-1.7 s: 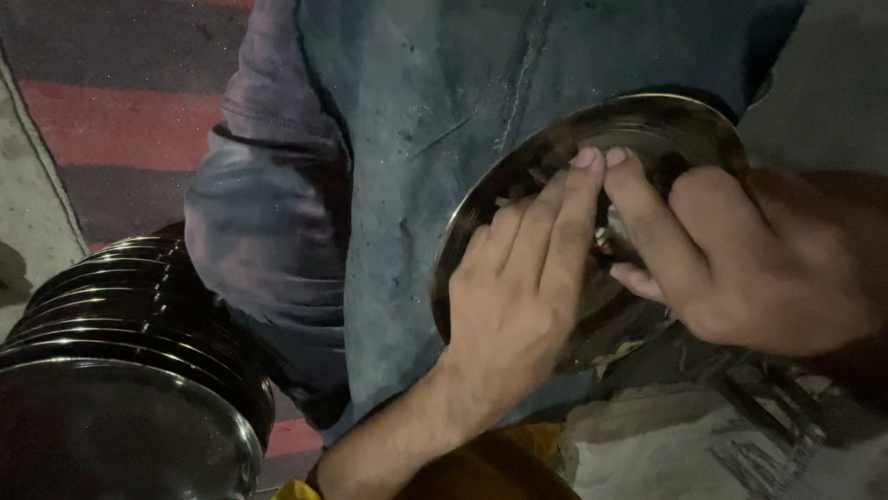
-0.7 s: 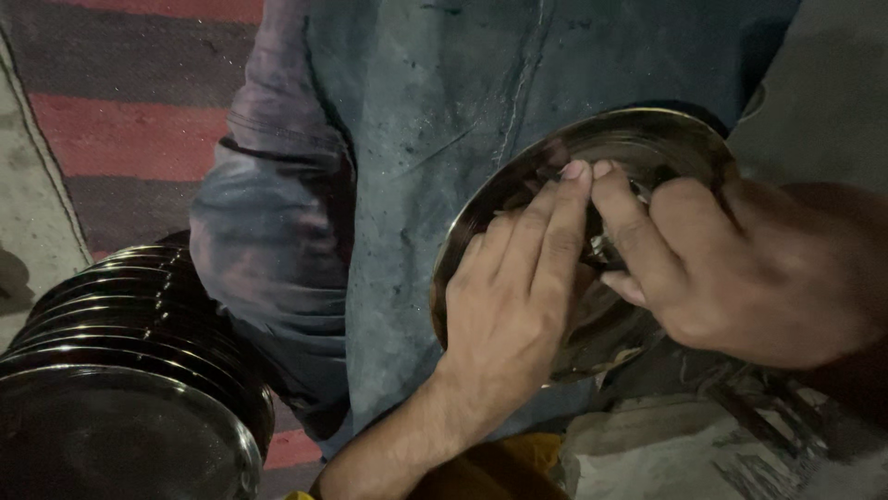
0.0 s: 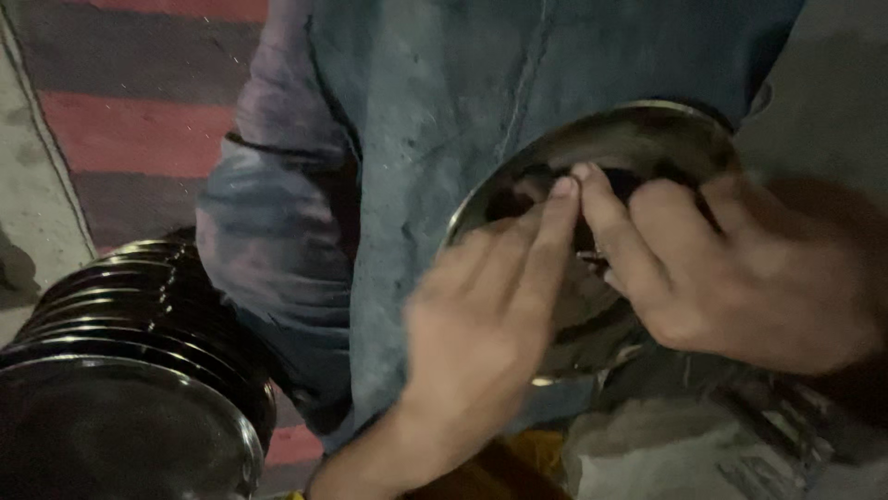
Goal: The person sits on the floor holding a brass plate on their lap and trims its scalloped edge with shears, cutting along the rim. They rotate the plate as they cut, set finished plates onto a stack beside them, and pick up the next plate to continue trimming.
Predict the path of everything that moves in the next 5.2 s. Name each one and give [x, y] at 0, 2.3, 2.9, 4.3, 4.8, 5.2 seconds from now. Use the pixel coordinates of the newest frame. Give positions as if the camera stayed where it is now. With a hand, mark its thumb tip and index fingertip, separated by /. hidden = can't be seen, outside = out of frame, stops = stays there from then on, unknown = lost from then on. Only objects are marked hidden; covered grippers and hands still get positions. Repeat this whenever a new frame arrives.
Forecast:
dark metal plate with scalloped gold rim: [594, 239] [569, 211] [555, 213] [548, 213] [491, 181] [317, 156]
metal divider-like two-pronged tool: [594, 250] hidden hidden [732, 289] [701, 294] [621, 272]
right hand: [619, 247]/[603, 176] [601, 248]/[691, 194] [600, 254]/[700, 230] [701, 302]/[724, 315] [666, 312]/[676, 296] [584, 298]/[574, 239]

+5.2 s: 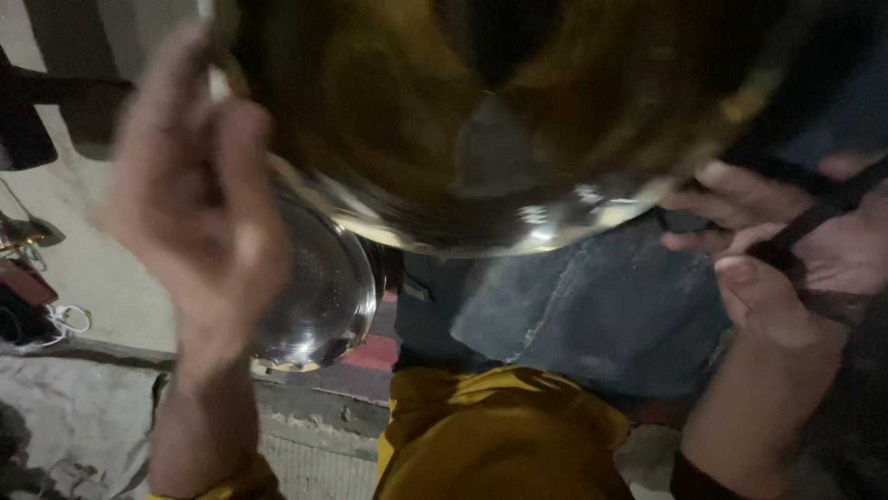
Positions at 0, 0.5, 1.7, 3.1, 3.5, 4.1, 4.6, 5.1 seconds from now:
dark metal plate with scalloped gold rim: [506, 28] hidden outside stops
dark metal plate with scalloped gold rim: [312, 278] [312, 278] [241, 277] [880, 125] [825, 147] [822, 154] [796, 154] [810, 172]
metal divider-like two-pronged tool: [805, 225] hidden outside outside outside outside outside [845, 116]
right hand: [741, 250]/[751, 179] outside outside outside [838, 280]/outside [842, 291]/outside [881, 247]/outside [866, 194]/outside

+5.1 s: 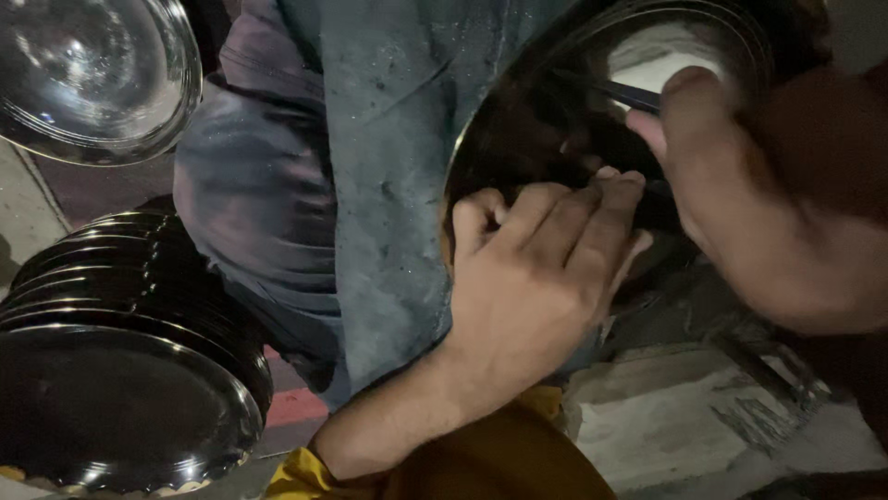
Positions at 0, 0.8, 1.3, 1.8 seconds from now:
right hand: [673, 167]/[674, 108] [681, 170]/[714, 133] [676, 155]/[721, 119] [672, 168]/[723, 141]

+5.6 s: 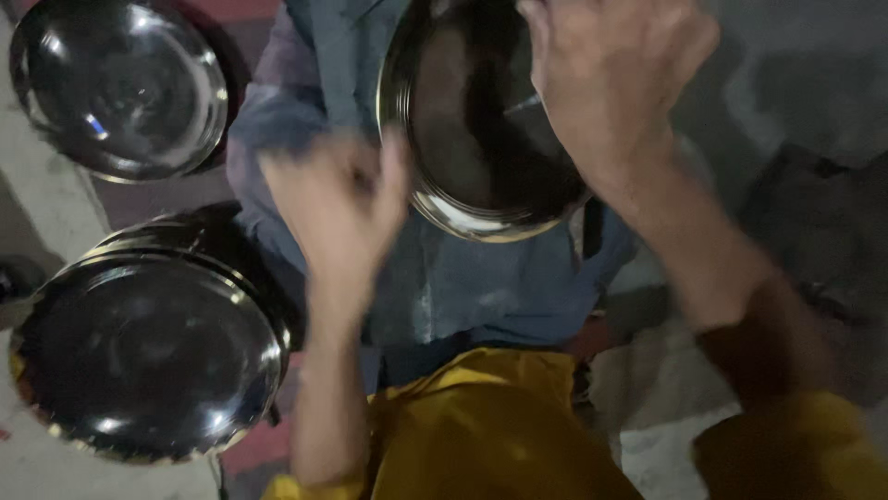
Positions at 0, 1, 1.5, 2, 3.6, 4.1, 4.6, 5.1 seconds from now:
dark metal plate with scalloped gold rim: [502, 100] [496, 119] [490, 126] hidden [126, 56] stops
dark metal plate with scalloped gold rim: [147, 357] [147, 357] [147, 357] [147, 357] [179, 145] [513, 44] [516, 48] [516, 69]
metal divider-like two-pronged tool: [527, 101] [707, 121] [721, 135] [713, 121] [753, 87] [759, 64] [649, 106] [621, 98]
left hand: [410, 122]/[390, 157] [402, 177]/[372, 113] [377, 170]/[345, 108] unknown
right hand: [545, 4]/outside [741, 111]/[708, 111] [760, 125]/[705, 115] [699, 109]/[708, 98] [683, 102]/[743, 82] [658, 125]/[765, 2] [592, 130]/[646, 18] [576, 140]/[596, 21]

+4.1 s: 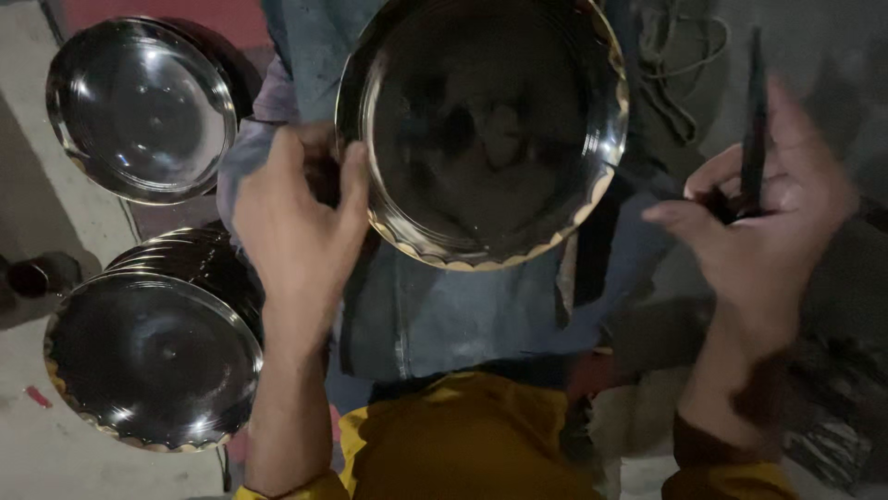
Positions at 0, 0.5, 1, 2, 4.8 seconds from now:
dark metal plate with scalloped gold rim: [481, 125] [498, 108] [501, 120] [497, 115] [494, 139]
metal divider-like two-pronged tool: [752, 153] [630, 184] [595, 180] [591, 186] [459, 65]
left hand: [363, 147]/[332, 138] [471, 171]/[377, 22] [479, 183]/[382, 50] [479, 176]/[377, 45] unknown
right hand: [646, 198]/[760, 92] [575, 198]/[632, 96] [553, 212]/[576, 99] [545, 202]/[585, 101] [502, 104]/[424, 62]

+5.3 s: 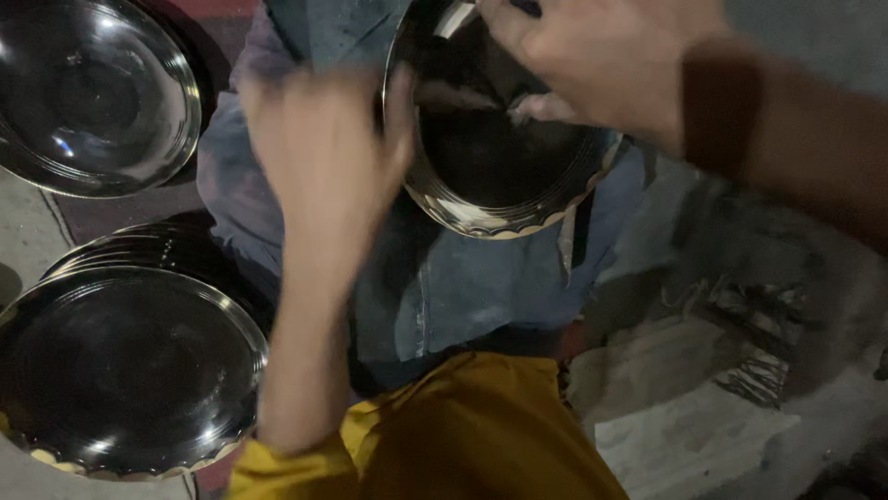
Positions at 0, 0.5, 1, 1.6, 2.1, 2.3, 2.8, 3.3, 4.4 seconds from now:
dark metal plate with scalloped gold rim: [508, 106] [507, 105] [525, 101] [508, 117] [516, 93] [516, 93] [516, 93] [516, 93] outside
metal divider-like two-pronged tool: [516, 108] [513, 105] hidden hidden [615, 276] [629, 264] [651, 271] [634, 260] [657, 176]
right hand: [541, 105]/outside [530, 106]/outside [544, 108]/[632, 130] [488, 139]/[526, 105] [621, 253]/[615, 236] [645, 258]/[625, 239] [658, 266]/[631, 255] [649, 246]/[625, 261] [662, 155]/[665, 147]

